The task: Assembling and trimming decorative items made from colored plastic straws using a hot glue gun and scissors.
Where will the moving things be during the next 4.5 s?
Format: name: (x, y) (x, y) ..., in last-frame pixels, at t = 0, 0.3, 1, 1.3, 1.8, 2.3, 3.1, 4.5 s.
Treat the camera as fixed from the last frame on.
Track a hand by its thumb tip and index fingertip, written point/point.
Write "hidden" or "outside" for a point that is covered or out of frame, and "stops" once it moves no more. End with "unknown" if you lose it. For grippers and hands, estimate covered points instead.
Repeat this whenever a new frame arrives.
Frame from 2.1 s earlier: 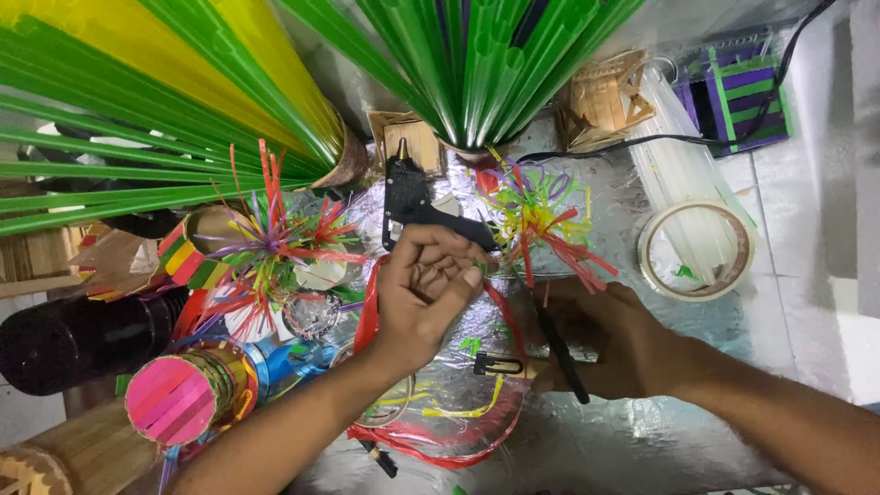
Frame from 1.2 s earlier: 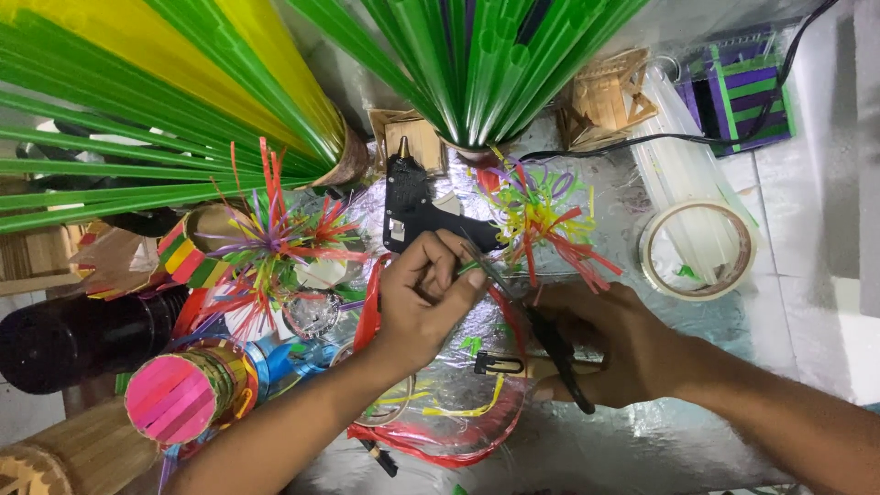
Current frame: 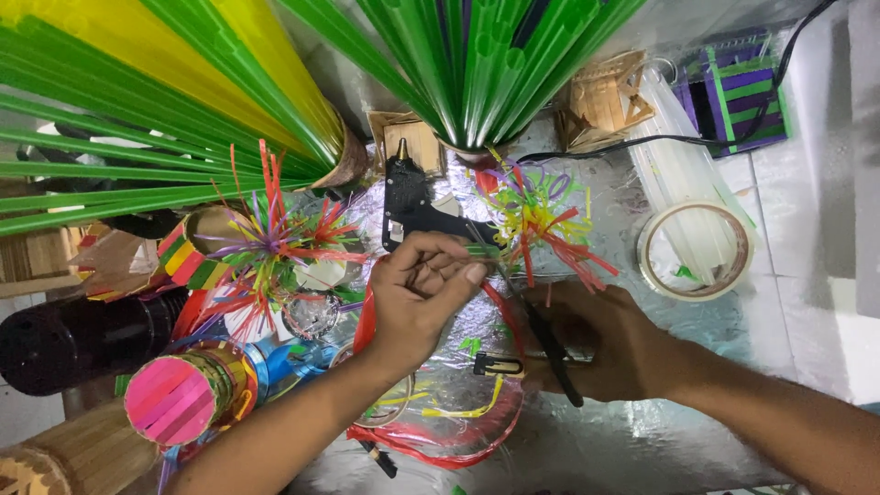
left hand: (479, 274)/(465, 260) (476, 270)/(465, 254) (462, 259)/(461, 256) (467, 260)/(463, 259) stops
right hand: (524, 384)/(524, 302) (519, 387)/(515, 302) (533, 398)/(521, 307) (535, 397)/(520, 308) (531, 394)/(518, 302) (515, 391)/(506, 310) (518, 392)/(502, 304) (517, 399)/(508, 320)

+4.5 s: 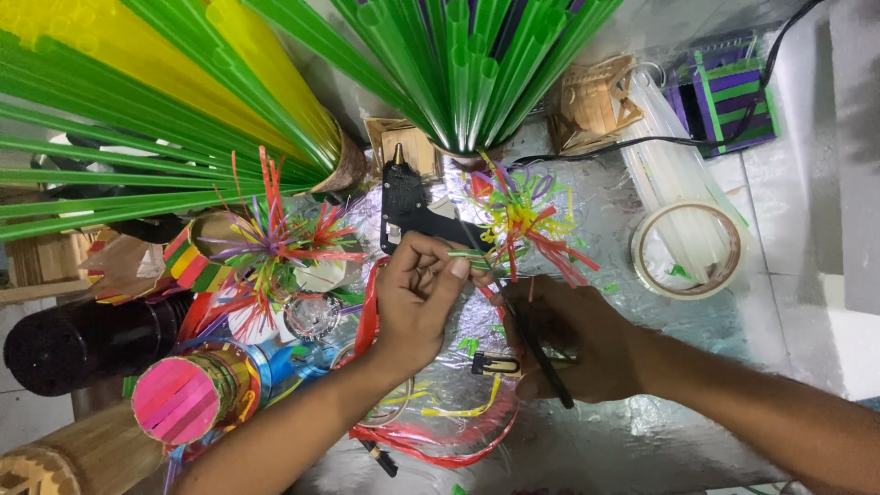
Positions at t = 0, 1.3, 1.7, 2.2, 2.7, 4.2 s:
right hand: (511, 396)/(503, 319) (512, 394)/(499, 298) (513, 397)/(501, 302) (513, 400)/(502, 308) (516, 401)/(504, 306) (515, 393)/(507, 299)

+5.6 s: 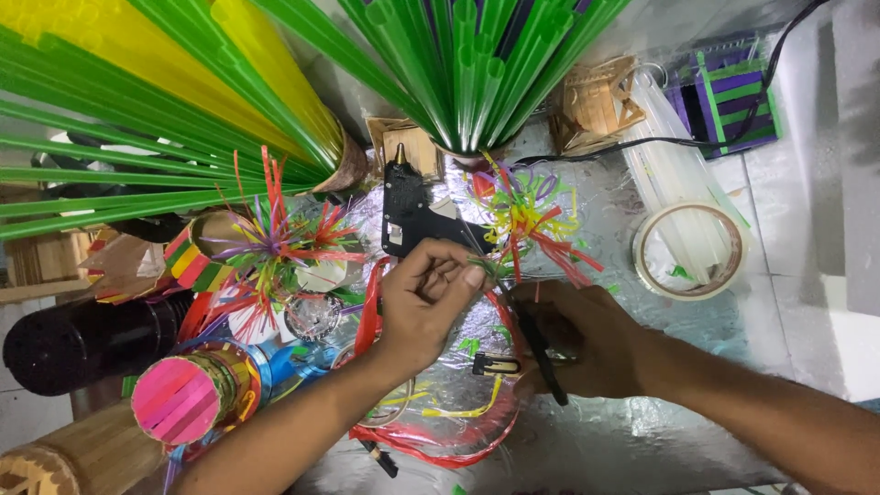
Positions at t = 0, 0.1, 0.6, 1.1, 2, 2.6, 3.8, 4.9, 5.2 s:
small fringed green straw piece: (480, 265) (480, 266) (481, 267) (479, 270) (486, 276) (489, 279) (493, 279) (497, 285) (499, 286)
left hand: (476, 274)/(473, 266) (474, 272)/(475, 265) (475, 273)/(478, 273) (472, 277)/(476, 275) (482, 285)/(479, 284) (486, 289)/(478, 291) (484, 282)/(481, 281) (486, 285)/(486, 284) (488, 287)/(488, 286)
right hand: (516, 395)/(510, 298) (511, 397)/(506, 303) (514, 402)/(510, 306) (517, 397)/(508, 302) (524, 403)/(518, 302) (525, 405)/(519, 305) (530, 404)/(520, 304) stops

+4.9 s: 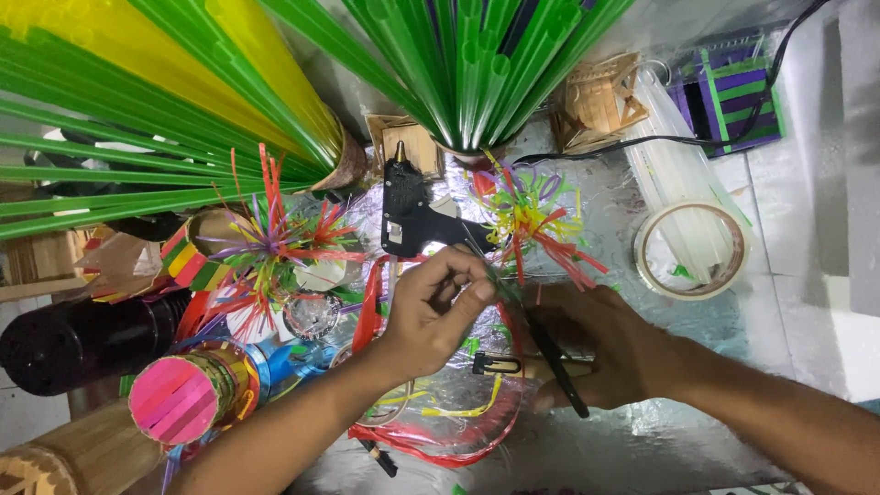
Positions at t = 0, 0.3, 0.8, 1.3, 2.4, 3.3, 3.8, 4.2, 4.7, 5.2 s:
black-handled scissors: (531, 323) (532, 323) (531, 314) (544, 319) (533, 318) (590, 331) (556, 328) (579, 324) (592, 310) (587, 303)
small fringed green straw piece: (498, 285) (500, 286) (495, 279) (486, 279) (490, 269) (473, 252) (493, 272) (494, 263) (489, 264) (500, 279)
left hand: (487, 285)/(486, 284) (489, 287)/(488, 286) (480, 282)/(487, 283) (479, 283)/(480, 280) (486, 276)/(478, 263) (477, 271)/(470, 244) (484, 277)/(490, 266) (490, 282)/(489, 254) (482, 275)/(486, 252) (490, 278)/(499, 261)
right hand: (534, 409)/(521, 304) (536, 409)/(517, 303) (520, 396)/(515, 313) (533, 396)/(523, 304) (539, 404)/(524, 303) (601, 366)/(584, 340) (597, 364)/(536, 344) (616, 364)/(547, 343) (572, 340)/(559, 341) (573, 323)/(563, 276)

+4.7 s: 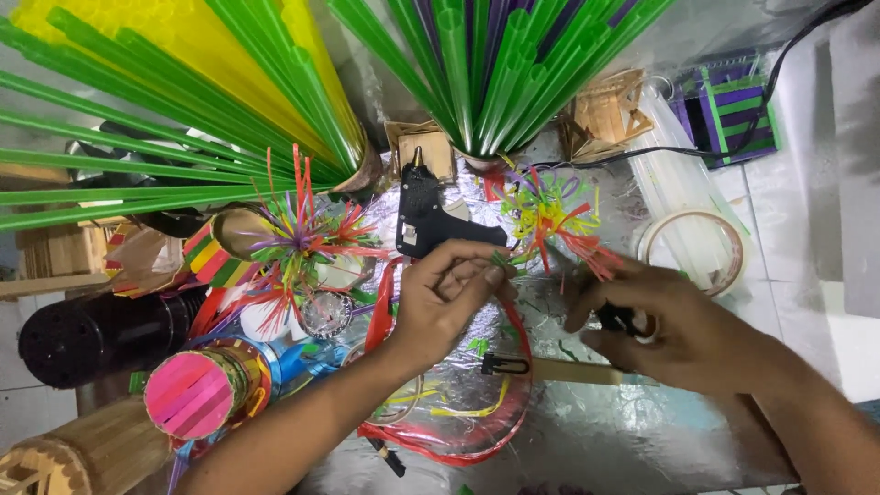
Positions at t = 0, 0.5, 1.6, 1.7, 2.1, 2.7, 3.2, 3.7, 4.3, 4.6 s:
black-handled scissors: (602, 308) (595, 303) (580, 319) (579, 319) (575, 320) (565, 318) (575, 317) (572, 322) (621, 301) (583, 323)
small fringed green straw piece: (502, 264) (512, 279) (523, 296) (523, 298) (522, 301) (510, 295) (524, 292) stops
left hand: (495, 275)/(498, 253) (502, 278)/(511, 262) (523, 302)/(529, 301) (521, 303)/(529, 303) (517, 301)/(524, 305) (519, 298)/(530, 295) (522, 296)/(522, 298) (518, 299)/(521, 305) (520, 302)/(520, 311) (517, 302)/(526, 303)
right hand: (582, 337)/(570, 338) (582, 323)/(572, 277) (565, 330)/(541, 308) (563, 333)/(540, 311) (556, 322)/(537, 307) (551, 308)/(525, 303) (560, 310)/(531, 293) (556, 316)/(530, 305) (595, 292)/(582, 290) (564, 333)/(552, 319)

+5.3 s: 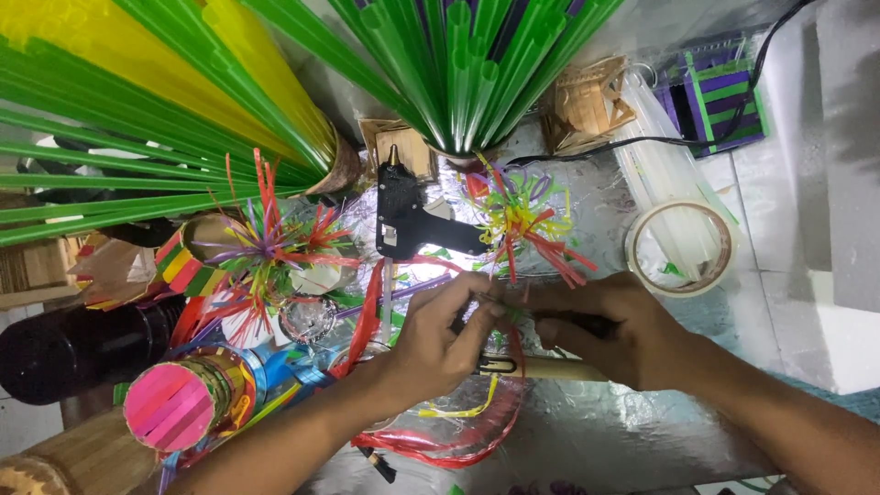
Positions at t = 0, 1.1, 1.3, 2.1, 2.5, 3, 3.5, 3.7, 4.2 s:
right hand: (548, 328)/(523, 306) (539, 329)/(511, 294) (547, 319)/(524, 295) (534, 321)/(516, 298) (546, 304)/(521, 296) (539, 322)/(519, 307) (538, 309)/(497, 308) (544, 304)/(511, 309) (532, 326)/(501, 289)

